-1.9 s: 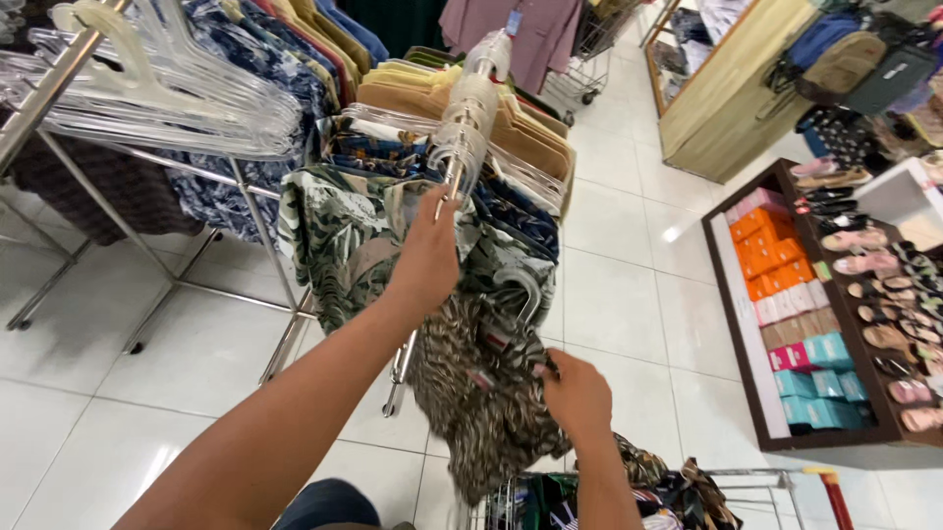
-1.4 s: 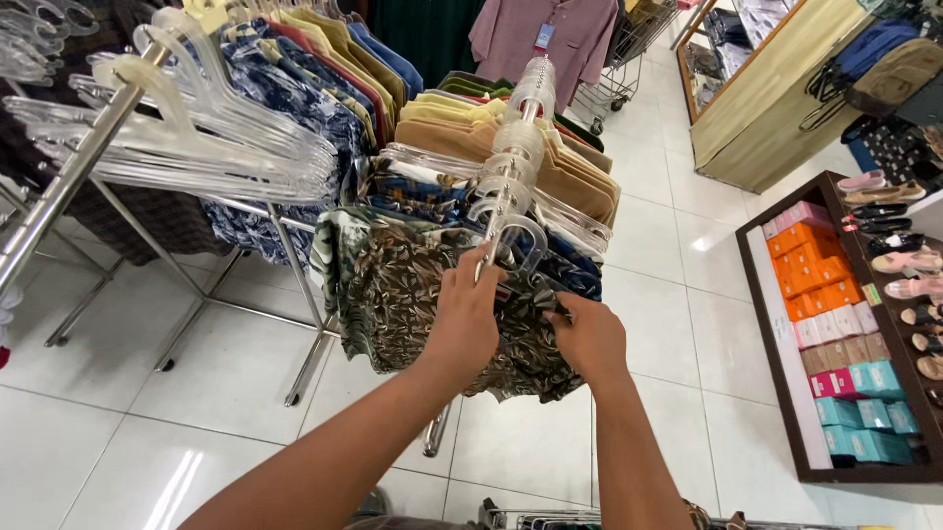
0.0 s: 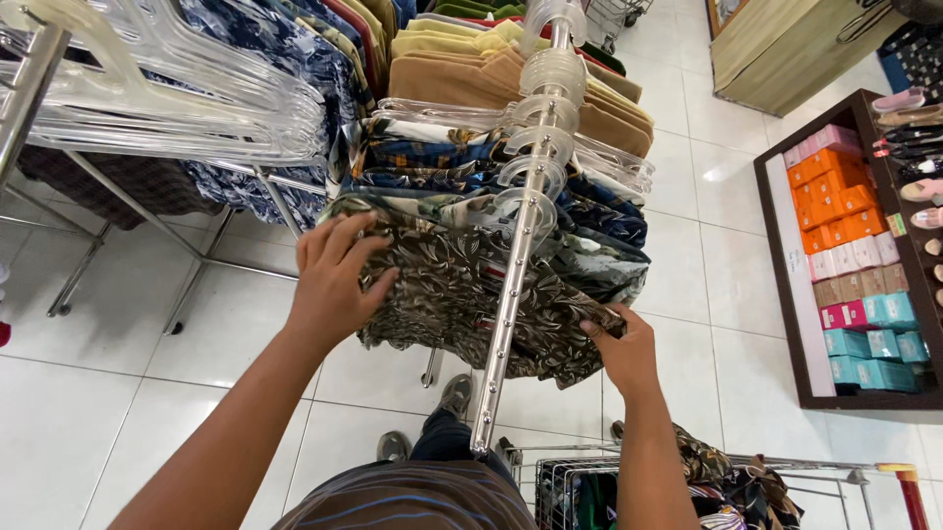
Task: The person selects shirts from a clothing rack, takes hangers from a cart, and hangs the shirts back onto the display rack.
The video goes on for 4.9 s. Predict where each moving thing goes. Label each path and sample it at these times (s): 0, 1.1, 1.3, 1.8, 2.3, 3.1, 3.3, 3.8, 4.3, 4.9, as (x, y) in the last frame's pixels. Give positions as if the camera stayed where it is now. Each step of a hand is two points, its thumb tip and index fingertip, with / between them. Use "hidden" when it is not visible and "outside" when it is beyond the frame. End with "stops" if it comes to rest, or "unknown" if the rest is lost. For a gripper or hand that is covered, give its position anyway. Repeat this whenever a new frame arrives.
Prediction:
brown leaf-print shirt on hanger: (471, 302) (458, 307) (457, 301) (461, 280) (469, 287) (479, 295) stops
left hand: (392, 268)/(385, 246) (240, 285)/(253, 263) (210, 266)/(212, 258) (398, 243)/(393, 246) (402, 270)/(402, 275) (568, 176)/(577, 151) (596, 169)/(593, 100) (552, 182)/(566, 117) (544, 179)/(567, 123) (543, 171)/(568, 115)
right hand: (581, 327)/(595, 309) (639, 356)/(635, 371) (647, 358)/(650, 359) (542, 289)/(541, 286) (508, 311)/(513, 306) (562, 344)/(546, 336) (585, 343)/(567, 336) (640, 253)/(623, 247) (598, 196)/(599, 184) (601, 182)/(604, 182)

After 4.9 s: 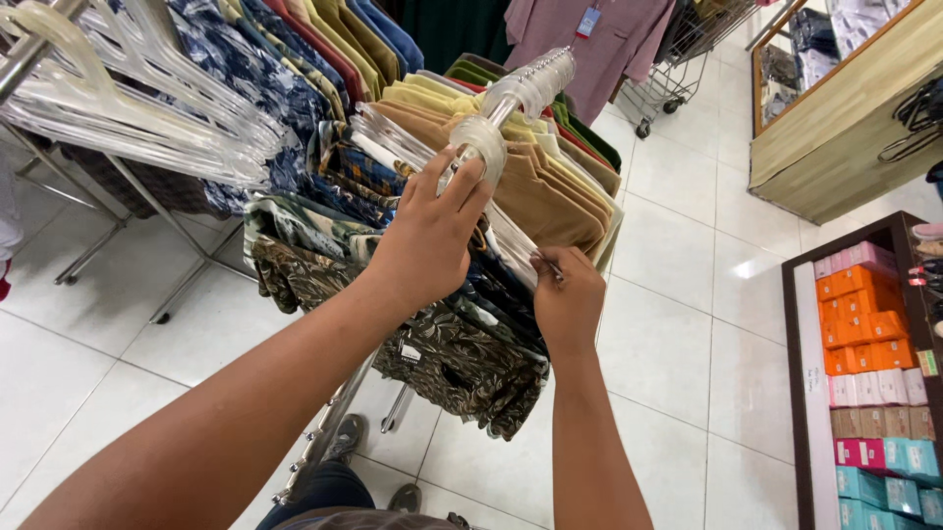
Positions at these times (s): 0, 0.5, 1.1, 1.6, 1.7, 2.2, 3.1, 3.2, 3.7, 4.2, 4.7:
clear plastic hanger: (494, 224) (533, 243) (574, 473) outside outside (357, 490) (349, 382) stops
left hand: (459, 233)/(488, 183) (461, 233)/(493, 185) (485, 232)/(482, 177) outside outside (204, 495)/(210, 497) (266, 472)/(273, 468) (331, 528)/(338, 522) outside outside outside
right hand: (532, 254)/(534, 255) (603, 310)/(600, 310) outside outside outside outside outside outside outside outside outside

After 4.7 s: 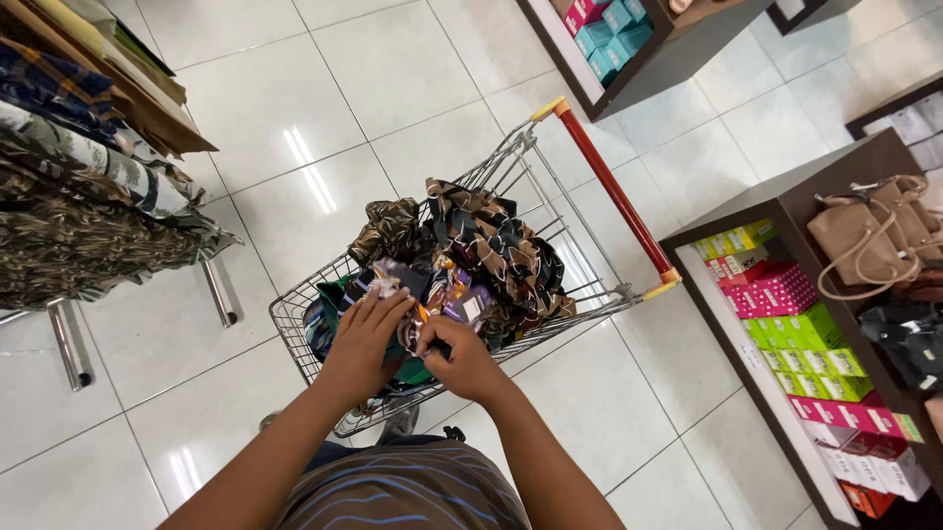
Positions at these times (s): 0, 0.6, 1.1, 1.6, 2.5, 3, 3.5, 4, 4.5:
clear plastic hanger: outside outside outside outside outside outside outside outside (31, 304)
purple, orange and black patterned shirt: (427, 299) (381, 344) (353, 385) outside outside outside outside outside outside
left hand: (401, 355)/(411, 303) (321, 343)/(339, 301) (269, 417)/(290, 377) outside outside outside outside outside outside
right hand: (432, 354)/(422, 353) (421, 379)/(417, 325) (377, 384)/(383, 333) outside/(110, 457) outside outside outside outside outside

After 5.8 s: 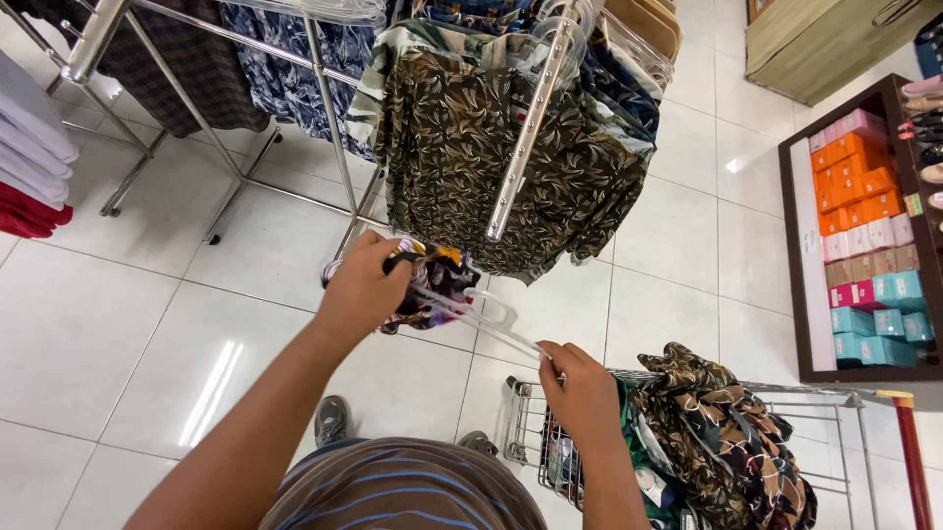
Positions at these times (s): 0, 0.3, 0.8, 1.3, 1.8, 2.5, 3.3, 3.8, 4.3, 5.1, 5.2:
clear plastic hanger: (469, 314) (465, 318) (462, 314) (457, 285) (468, 313) (406, 302) (403, 289) (414, 273) (459, 307) (485, 257) (484, 252)
purple, orange and black patterned shirt: (427, 284) (422, 314) (398, 307) (383, 276) (409, 328) (406, 323) (417, 319) (432, 309) (445, 331) (448, 314) (446, 313)
left hand: (403, 260)/(410, 265) (431, 295)/(434, 275) (452, 298)/(433, 264) (421, 277)/(412, 255) (419, 305)/(416, 271) (364, 304)/(365, 276) (342, 283)/(350, 270) (364, 286)/(391, 267) (416, 307)/(425, 295) (384, 256)/(379, 255) (390, 253)/(384, 247)
right hand: (545, 361)/(538, 344) (521, 363)/(513, 346) (495, 357)/(488, 340) (544, 356)/(530, 344) (496, 307)/(484, 313) (531, 329)/(508, 317) (549, 346)/(539, 337) (406, 441)/(420, 399) (519, 355)/(514, 335) (534, 303)/(543, 300) (534, 295)/(542, 293)

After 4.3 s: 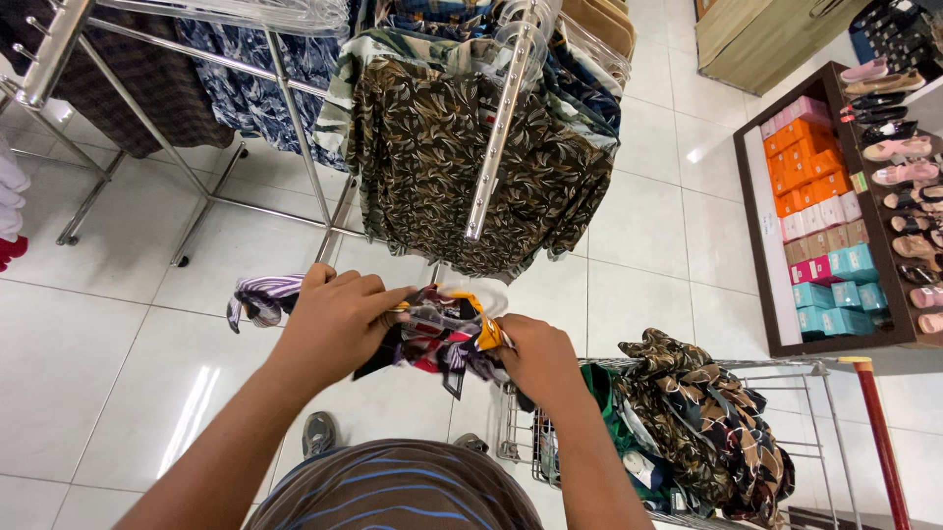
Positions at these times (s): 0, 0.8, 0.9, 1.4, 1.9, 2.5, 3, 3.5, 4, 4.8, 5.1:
clear plastic hanger: (439, 306) (462, 256) (460, 251) (470, 258) (466, 247) stops
purple, orange and black patterned shirt: (427, 333) (428, 316) (427, 315) (432, 293) (430, 289) (437, 304) (440, 290) (447, 309) (443, 302) (436, 308) (446, 305)
left hand: (396, 311)/(404, 298) (361, 262)/(355, 262) (366, 259)/(360, 254) (303, 267)/(309, 268) (282, 262)/(282, 270) (271, 315)/(245, 313) (442, 301)/(403, 279) (432, 317)/(424, 316) (428, 352)/(416, 356) (418, 398)/(416, 405) (431, 392)/(438, 394)
right hand: (502, 351)/(495, 332) (512, 298)/(521, 296) (512, 291)/(520, 289) (528, 303)/(545, 289) (571, 345)/(570, 344) (557, 353)/(556, 359) (437, 309)/(444, 319) (453, 348)/(447, 345) (465, 354)/(463, 353) (441, 398)/(437, 387) (449, 400)/(447, 390)

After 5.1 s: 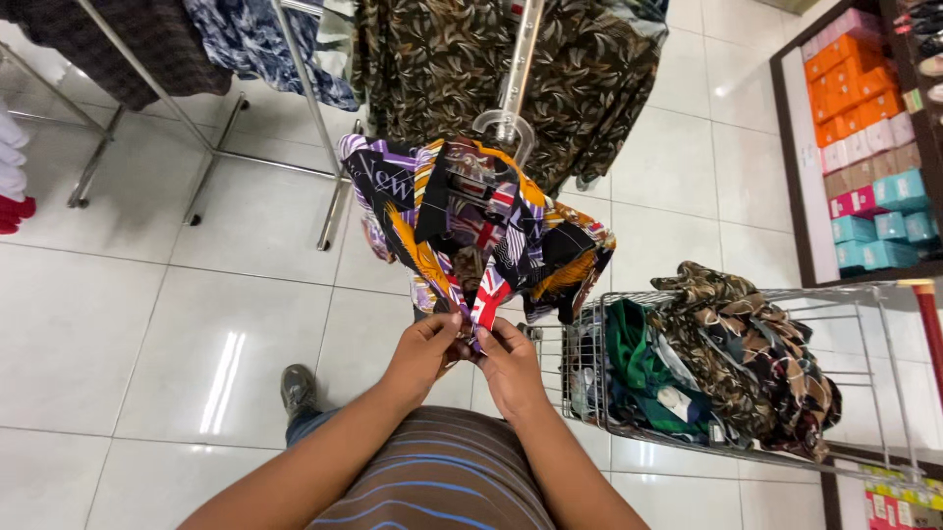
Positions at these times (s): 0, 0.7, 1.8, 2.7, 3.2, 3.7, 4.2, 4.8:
left hand: (460, 322)/(467, 325) (446, 322)/(445, 320) (464, 346)/(445, 313) (465, 330)/(462, 332) (466, 329)/(468, 331) (464, 331)/(466, 333) (461, 332)/(461, 331) (470, 341)/(469, 333)
right hand: (480, 328)/(477, 319) (487, 338)/(487, 330) (499, 334)/(489, 326) (474, 334)/(474, 329) (476, 333)/(475, 325) (486, 330)/(485, 327) (476, 342)/(474, 337) (471, 340)/(473, 336)

